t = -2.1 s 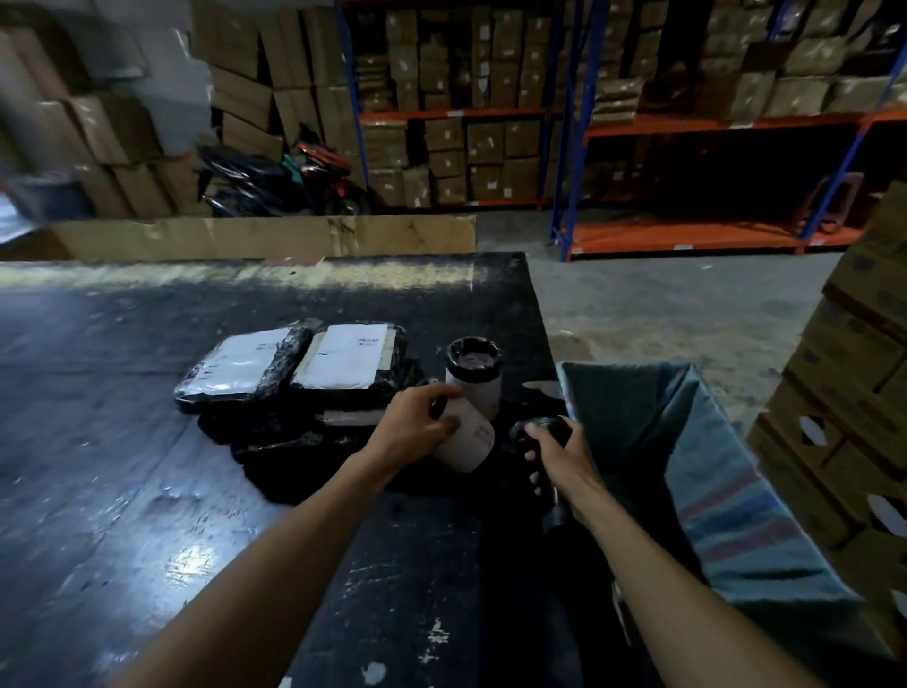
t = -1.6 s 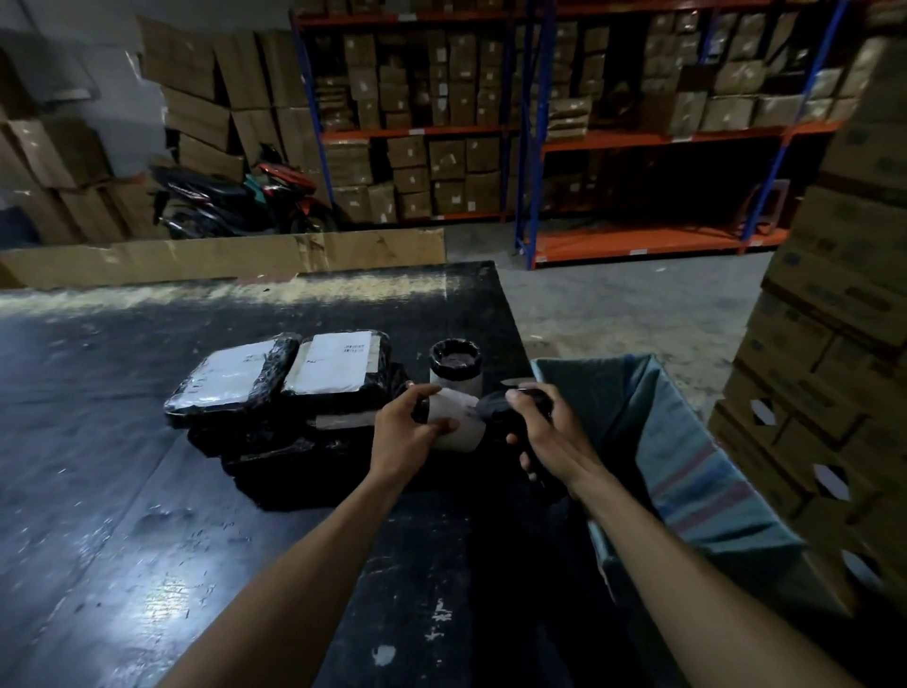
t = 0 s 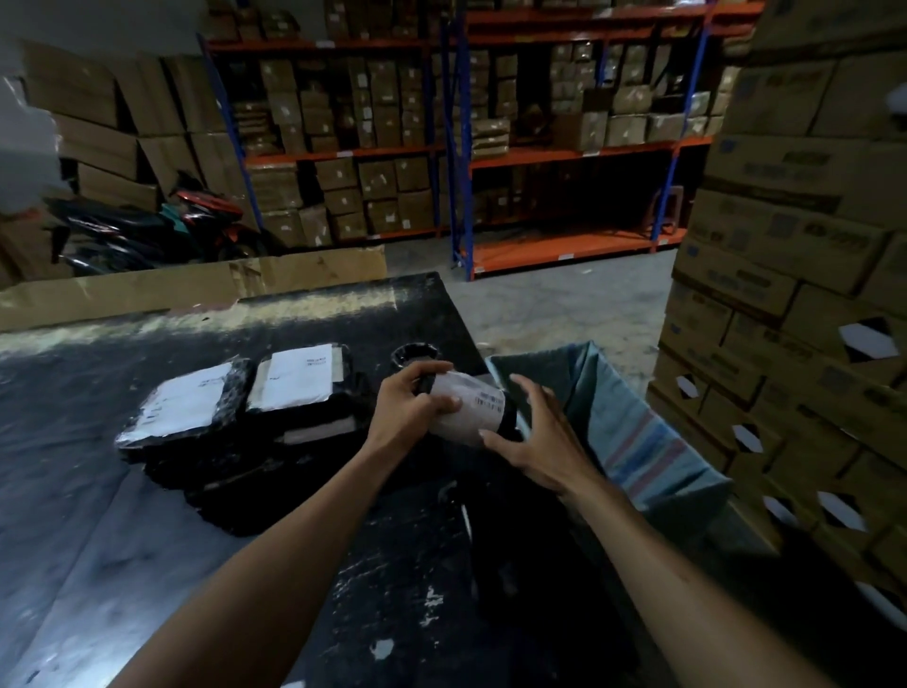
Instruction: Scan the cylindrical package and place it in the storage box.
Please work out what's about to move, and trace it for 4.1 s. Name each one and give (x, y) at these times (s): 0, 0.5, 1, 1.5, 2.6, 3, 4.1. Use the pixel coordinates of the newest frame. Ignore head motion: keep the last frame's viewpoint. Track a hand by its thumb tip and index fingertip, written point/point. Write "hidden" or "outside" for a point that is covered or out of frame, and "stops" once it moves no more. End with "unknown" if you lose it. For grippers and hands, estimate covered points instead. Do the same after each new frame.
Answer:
cylindrical black-wrapped package with white label: (468, 407) (570, 386) (566, 438) (567, 453) (568, 461) stops
black handheld barcode scanner: (468, 508) (468, 508) (468, 508) (468, 508) (468, 508) (464, 496) (466, 356)
left hand: (458, 405)/(456, 369) (557, 350)/(537, 315) (529, 395)/(508, 367) (531, 394)/(511, 369) (441, 385)/(455, 354) (424, 369)/(421, 338) (402, 366)/(392, 337)
right hand: (480, 435)/(511, 375) (564, 396)/(583, 378) (563, 441)/(580, 446) (577, 456)/(587, 456) (463, 424)/(478, 420) (437, 508)/(477, 477) (452, 334)/(469, 340)

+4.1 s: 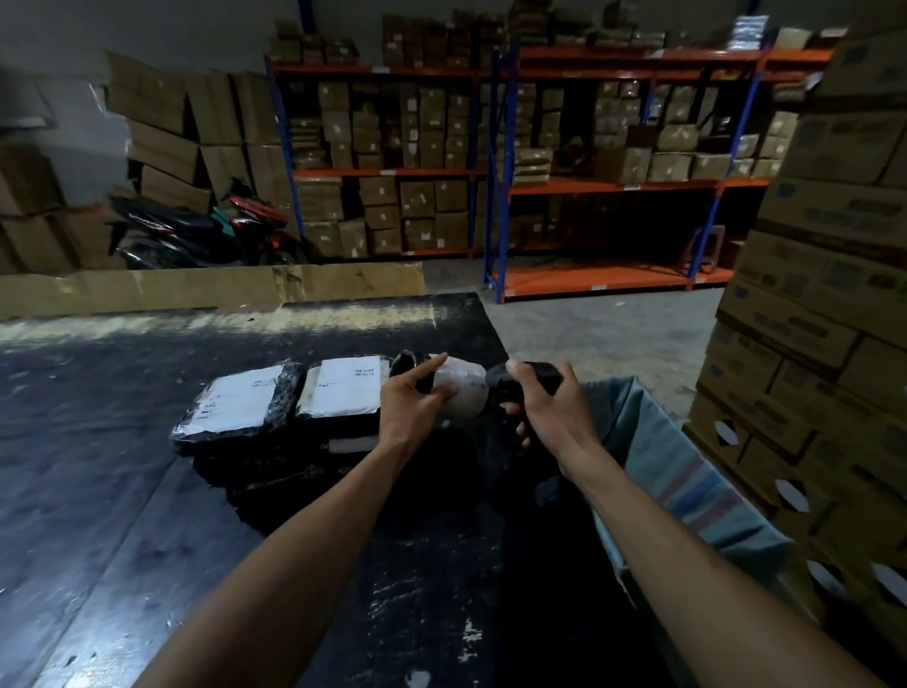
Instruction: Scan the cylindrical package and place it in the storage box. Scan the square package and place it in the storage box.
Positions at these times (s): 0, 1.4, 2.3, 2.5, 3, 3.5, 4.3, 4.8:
cylindrical black-wrapped package with white label: (448, 386) (572, 443) (618, 541) (620, 543) (625, 549) stops
black handheld barcode scanner: (522, 383) (497, 521) (497, 521) (497, 521) (497, 521) (497, 521) (501, 507) (452, 381)
flat black-wrapped package with white label: (344, 390) (344, 390) (344, 390) (344, 390) (344, 390) (344, 390) (364, 403) (384, 403)
left hand: (453, 386)/(444, 355) (577, 425)/(589, 387) (563, 423)/(540, 402) unknown
right hand: (512, 359)/(526, 367) (573, 445)/(594, 411) (630, 527)/(636, 535) unknown

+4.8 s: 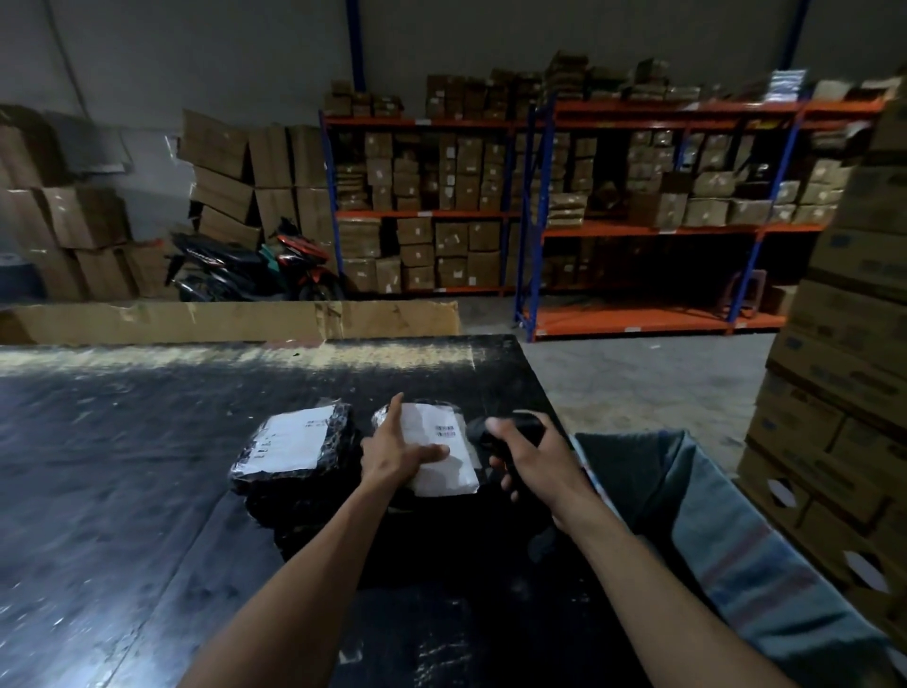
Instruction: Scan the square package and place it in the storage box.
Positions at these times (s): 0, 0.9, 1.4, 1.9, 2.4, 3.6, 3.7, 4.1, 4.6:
black handheld barcode scanner: (507, 434) (514, 460) (479, 521) (461, 567) (461, 567) (461, 567) (461, 567) (461, 567) (477, 550)
flat black-wrapped package with white label: (429, 448) (419, 432) (408, 449) (545, 437) (677, 468) (612, 528) (609, 532) (627, 517) hidden
left hand: (450, 445)/(402, 394) (440, 428)/(415, 390) (427, 449)/(403, 408) (539, 419)/(528, 401) (608, 460)/(580, 441) (601, 482)/(581, 459) (600, 482)/(580, 459) (602, 485)/(582, 460) (547, 433)/(547, 428)
right hand: (489, 420)/(504, 421) (487, 447)/(520, 439) (447, 552)/(494, 542) (549, 446)/(583, 401) (679, 480)/(701, 452) unknown

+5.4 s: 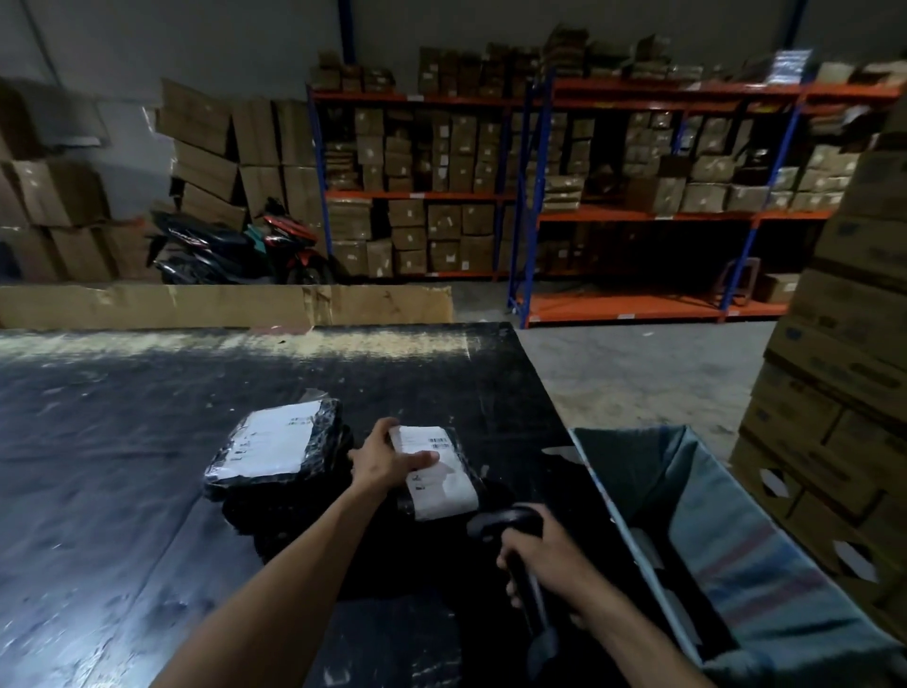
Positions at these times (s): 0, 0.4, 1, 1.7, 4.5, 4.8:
black handheld barcode scanner: (507, 529) (535, 431) (543, 425) (525, 559) (519, 547) (519, 547)
flat black-wrapped package with white label: (435, 471) (456, 465) (470, 460) (455, 460) (633, 625) (642, 631)
left hand: (437, 452)/(399, 425) (462, 453)/(439, 410) (478, 449)/(454, 406) (458, 447)/(425, 412) (614, 479)/(594, 453) (618, 479)/(591, 458)
right hand: (503, 548)/(502, 518) (519, 417)/(538, 405) (522, 412)/(542, 402) (492, 555)/(531, 529) (638, 625)/(644, 603) (681, 597)/(682, 591)

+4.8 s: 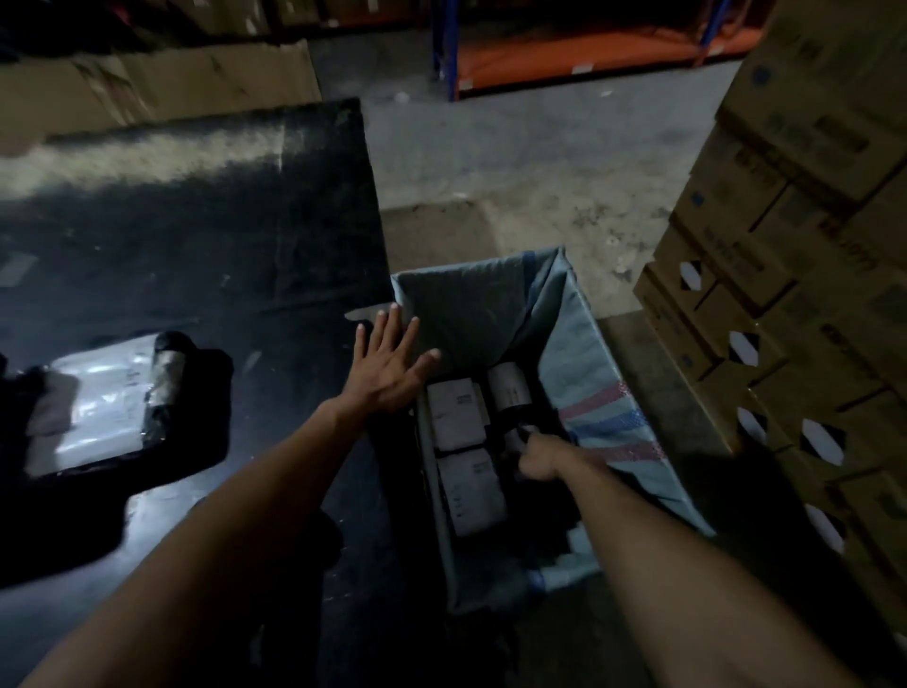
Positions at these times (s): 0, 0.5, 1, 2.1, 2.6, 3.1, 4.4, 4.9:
black handheld barcode scanner: (218, 503) (218, 503) (229, 520) (111, 459) outside outside (177, 518) (177, 518)
flat black-wrapped package with white label: (106, 403) (106, 403) (127, 396) (170, 438) (60, 391) (16, 393) (190, 392) (506, 370)
left hand: (434, 348)/(413, 316) (136, 327)/(95, 314) (132, 411)/(10, 363) (101, 419)/(122, 398) outside/(5, 346) outside (156, 359)/(155, 311) (422, 343)/(397, 302)
right hand: (516, 456)/(527, 441) (376, 388)/(398, 397) (172, 575)/(239, 508) (76, 487)/(114, 442) outside outside (167, 439)/(258, 307) (501, 378)/(539, 320)

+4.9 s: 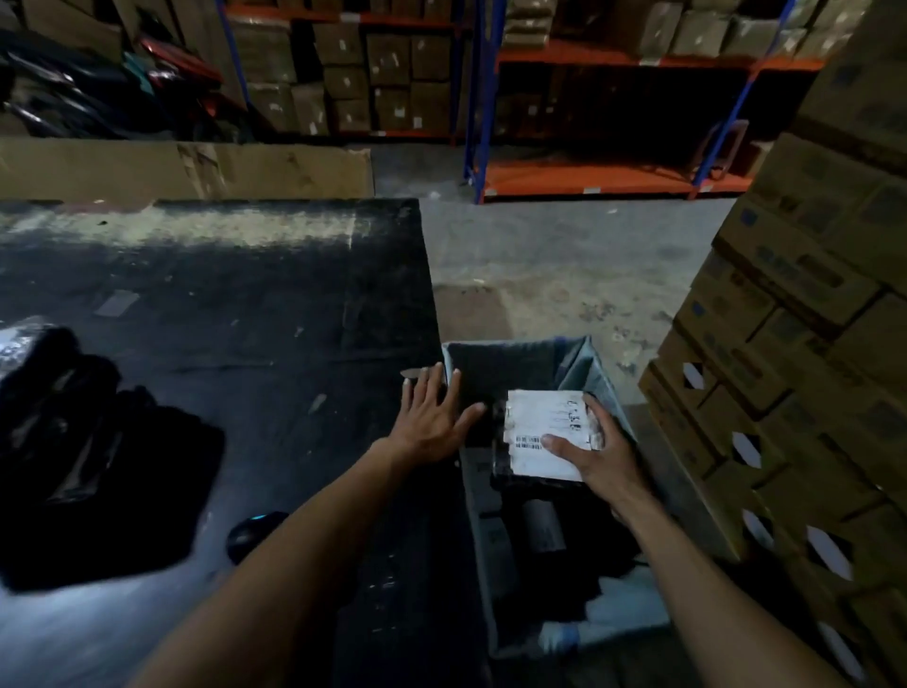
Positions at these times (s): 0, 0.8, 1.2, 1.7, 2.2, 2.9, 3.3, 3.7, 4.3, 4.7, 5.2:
black handheld barcode scanner: (256, 536) (256, 536) (256, 536) (256, 536) (256, 536) (249, 510) (52, 396) outside outside (56, 392) (245, 536)
flat black-wrapped package with white label: (547, 437) (475, 465) (476, 464) (486, 469) hidden hidden hidden hidden hidden hidden hidden
flat black-wrapped package with white label: (28, 362) (28, 362) (28, 362) (28, 362) (28, 362) (27, 380) (42, 363) (66, 353) (87, 364) (85, 360) (127, 380)
left hand: (477, 405)/(454, 370) (465, 415)/(454, 382) (464, 418)/(453, 385) (459, 417)/(451, 394) (116, 348)/(82, 313) outside outside outside (4, 409)/outside (9, 401)/outside (61, 426)/(5, 353)
right hand: (544, 442)/(575, 397) (476, 472)/(497, 436) (478, 475)/(493, 445) (495, 450)/(506, 417) (236, 503)/(301, 439) (233, 541)/(253, 487) outside/(83, 354) outside outside/(33, 294) outside/(95, 336) (211, 550)/(276, 506)

